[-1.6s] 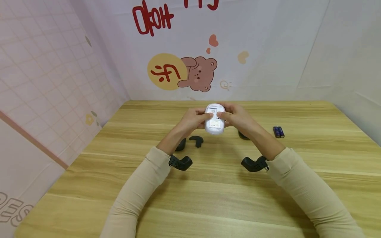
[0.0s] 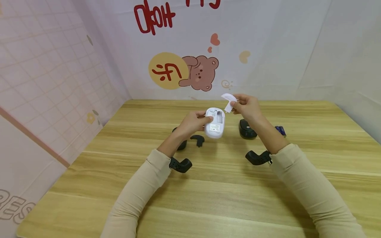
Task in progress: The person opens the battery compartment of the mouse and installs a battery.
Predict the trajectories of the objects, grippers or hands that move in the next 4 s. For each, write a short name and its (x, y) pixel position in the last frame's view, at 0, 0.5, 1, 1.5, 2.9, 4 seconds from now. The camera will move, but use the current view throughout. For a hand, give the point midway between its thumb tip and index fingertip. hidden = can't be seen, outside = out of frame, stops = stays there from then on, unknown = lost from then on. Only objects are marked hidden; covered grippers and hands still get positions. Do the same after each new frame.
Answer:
white computer mouse: (215, 123) (210, 114) (211, 116) (212, 117) (213, 118) (214, 119)
white battery cover: (230, 100) (229, 118) (228, 129) (227, 131) stops
left hand: (213, 115) (208, 107) (209, 108) (210, 110) (212, 110) (213, 112)
right hand: (231, 100) (230, 117) (230, 128) (229, 130) (229, 130) (280, 132)

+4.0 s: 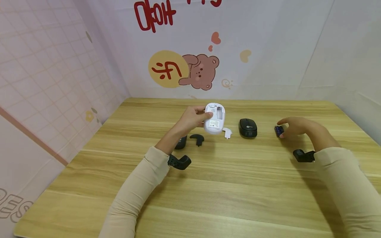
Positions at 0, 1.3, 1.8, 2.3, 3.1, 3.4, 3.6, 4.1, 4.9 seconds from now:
blue AA battery: (277, 131) (269, 118) (258, 114) (250, 114) (242, 103) (239, 101) (236, 102) (227, 111) (225, 116)
right hand: (280, 131) (268, 118) (258, 116) (253, 112) (245, 101) (243, 99) (240, 99) (229, 106) (226, 110)

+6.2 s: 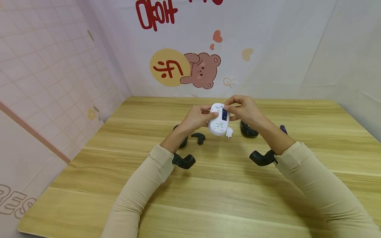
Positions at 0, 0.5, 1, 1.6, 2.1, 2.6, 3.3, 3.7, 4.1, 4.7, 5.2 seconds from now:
white computer mouse: (218, 120) (219, 119) (219, 121) (220, 122) (220, 126) (217, 131) (216, 133) stops
blue AA battery: (224, 114) (225, 114) (225, 115) (226, 116) (225, 121) (221, 126) (219, 128) stops
left hand: (219, 111) (219, 111) (219, 112) (220, 113) (220, 118) (216, 122) (216, 127) (214, 131) (211, 131) stops
right hand: (225, 107) (225, 109) (225, 110) (230, 106) (235, 106) stops

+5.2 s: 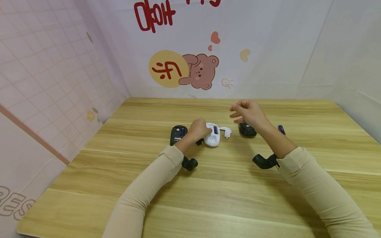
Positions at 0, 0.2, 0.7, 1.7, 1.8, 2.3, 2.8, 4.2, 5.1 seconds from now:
black computer mouse: (247, 130) (247, 130) (247, 130) (247, 130) (247, 130) (245, 128) (246, 127) (235, 111) (227, 117)
left hand: (209, 132) (208, 132) (206, 131) (211, 115) (214, 114) (237, 121) (248, 126) (235, 110) (228, 108)
right hand: (233, 107) (232, 107) (231, 108) (249, 107) (249, 111) (249, 122) (247, 128) (242, 108) (235, 108)

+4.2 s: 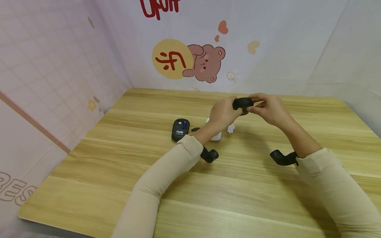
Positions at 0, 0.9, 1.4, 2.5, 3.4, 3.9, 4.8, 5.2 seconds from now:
black computer mouse: (243, 106) (236, 111) (234, 111) (232, 109) (234, 111) stops
black battery cover: hidden (238, 97) (237, 96) (235, 95) (238, 93) (239, 92) (243, 89) (246, 85)
left hand: (241, 105) (235, 103) (233, 101) (233, 100) (233, 101) (232, 102) (235, 103) (235, 104)
right hand: (249, 103) (242, 102) (240, 103) (238, 101) (239, 103) (240, 102) (244, 101) (244, 98)

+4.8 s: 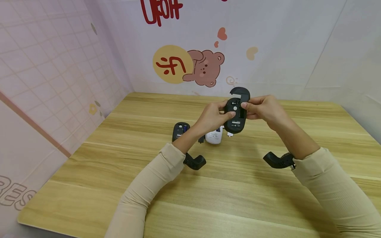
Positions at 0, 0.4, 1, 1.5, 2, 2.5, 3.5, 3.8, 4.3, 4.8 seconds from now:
black battery cover: (242, 93) (245, 90) (246, 87) (264, 84) (265, 108) (267, 122) (265, 129) stops
right hand: (243, 104) (243, 102) (245, 101) (262, 95) (267, 115) (271, 129) (271, 137) (270, 137) (282, 121) (284, 129)

